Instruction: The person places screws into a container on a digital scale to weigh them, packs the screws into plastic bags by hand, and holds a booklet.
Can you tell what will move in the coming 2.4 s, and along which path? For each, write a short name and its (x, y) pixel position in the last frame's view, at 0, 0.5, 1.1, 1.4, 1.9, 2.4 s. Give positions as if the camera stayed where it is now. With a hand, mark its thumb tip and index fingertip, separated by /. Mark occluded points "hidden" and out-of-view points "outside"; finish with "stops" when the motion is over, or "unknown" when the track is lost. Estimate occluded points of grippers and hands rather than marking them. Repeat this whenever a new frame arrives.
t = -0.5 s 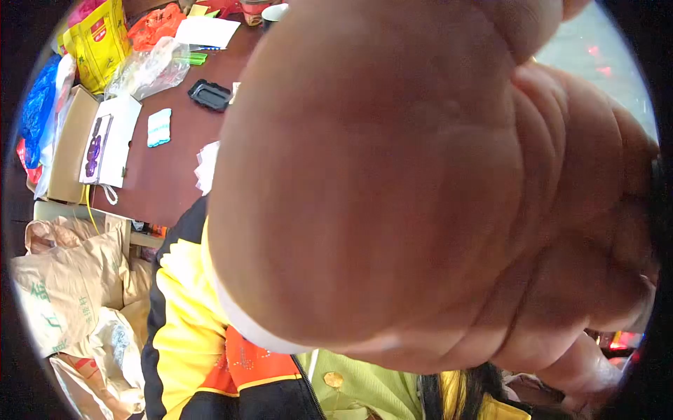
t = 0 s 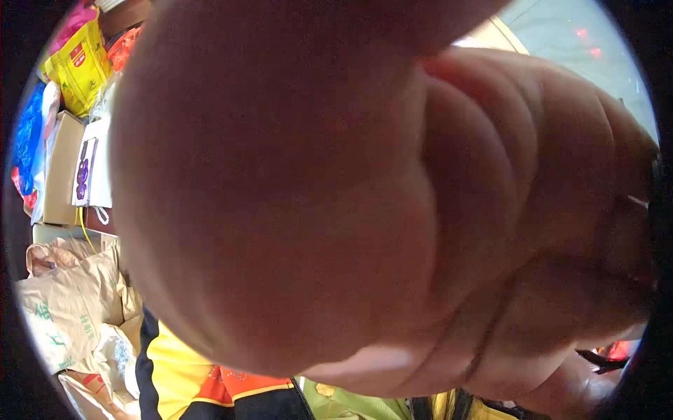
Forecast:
left hand: (396, 100)/(381, 96) (394, 88)/(381, 87) (392, 104)/(453, 139) (222, 76)/(525, 203) (205, 168)/(223, 155) (252, 219)/(236, 182)
right hand: (506, 147)/(508, 135) (515, 153)/(518, 142) (562, 188)/(565, 177) (569, 221)/(574, 212) (416, 215)/(412, 204) (400, 213)/(394, 205)

